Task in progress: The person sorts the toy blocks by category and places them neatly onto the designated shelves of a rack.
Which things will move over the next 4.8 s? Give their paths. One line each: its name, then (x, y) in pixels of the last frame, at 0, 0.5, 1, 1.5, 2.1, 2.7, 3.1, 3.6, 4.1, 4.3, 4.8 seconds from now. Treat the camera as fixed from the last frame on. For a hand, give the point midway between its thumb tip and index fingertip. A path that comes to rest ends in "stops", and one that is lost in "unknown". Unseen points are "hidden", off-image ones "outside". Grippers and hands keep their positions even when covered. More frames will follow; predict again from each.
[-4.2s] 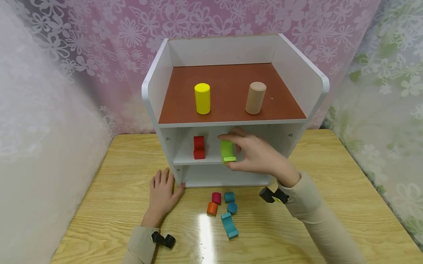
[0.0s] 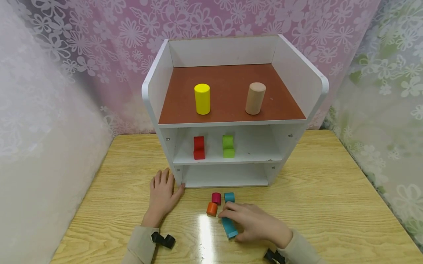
teal arch block: (229, 227) (230, 227) (230, 226) (233, 219) (242, 198) (252, 161) (255, 149) (255, 146) stops
right hand: (230, 228) (230, 227) (230, 227) (233, 220) (243, 198) (254, 161) (256, 148) (256, 145) (258, 143) (258, 143) (253, 146)

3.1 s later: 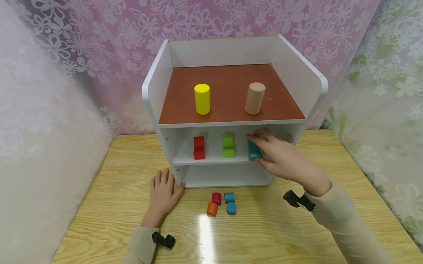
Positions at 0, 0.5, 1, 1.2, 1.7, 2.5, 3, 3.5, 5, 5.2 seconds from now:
right hand: (255, 148) (255, 145) (257, 144) (258, 143) (253, 147) (239, 169) (221, 197) (212, 212) stops

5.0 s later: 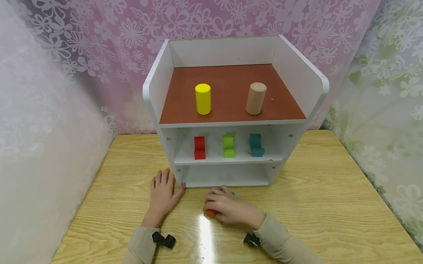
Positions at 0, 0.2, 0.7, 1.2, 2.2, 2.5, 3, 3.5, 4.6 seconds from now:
small orange cylinder: (210, 212) (210, 212) (207, 199) (200, 182) (196, 177) stops
right hand: (213, 212) (212, 212) (208, 200) (202, 183) (199, 178) (199, 177) (200, 173) (208, 176) (218, 197)

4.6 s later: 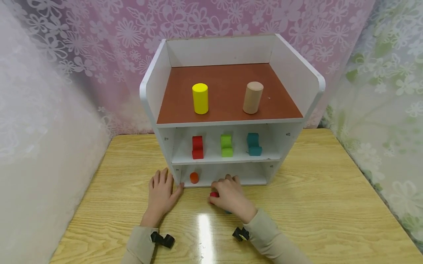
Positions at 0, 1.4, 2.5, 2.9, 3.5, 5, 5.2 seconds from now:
small magenta cylinder: (214, 196) (213, 182) (212, 175) stops
right hand: (216, 196) (214, 182) (215, 176) (214, 176) (214, 176) (229, 188) (229, 192)

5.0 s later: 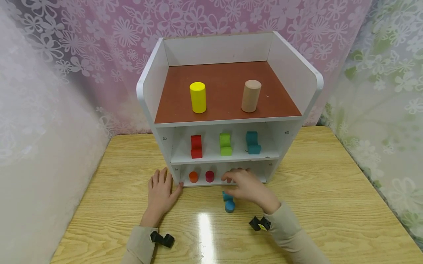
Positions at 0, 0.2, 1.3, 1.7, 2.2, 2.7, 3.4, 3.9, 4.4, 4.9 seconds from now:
small teal cylinder: (227, 196) (227, 196) (227, 194) (228, 193) (226, 192) (226, 185) (227, 173) stops
right hand: (228, 187) (228, 191) (229, 194) (229, 194) (227, 192) (226, 184) (229, 174) stops

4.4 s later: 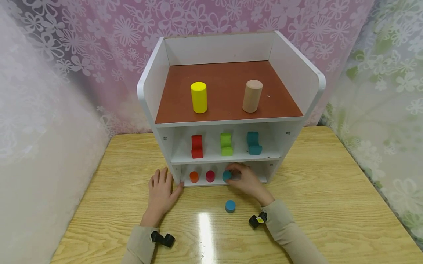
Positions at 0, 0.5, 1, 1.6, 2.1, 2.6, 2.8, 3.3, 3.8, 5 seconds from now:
small blue cylinder: (231, 206) (231, 206) (231, 206) (231, 206) (231, 206) (231, 207) (231, 207) (231, 206) (233, 204) (244, 176)
right hand: (230, 176) (230, 176) (231, 176) (233, 191) (234, 203) (233, 206) (233, 206) (233, 206) (235, 204) (246, 176)

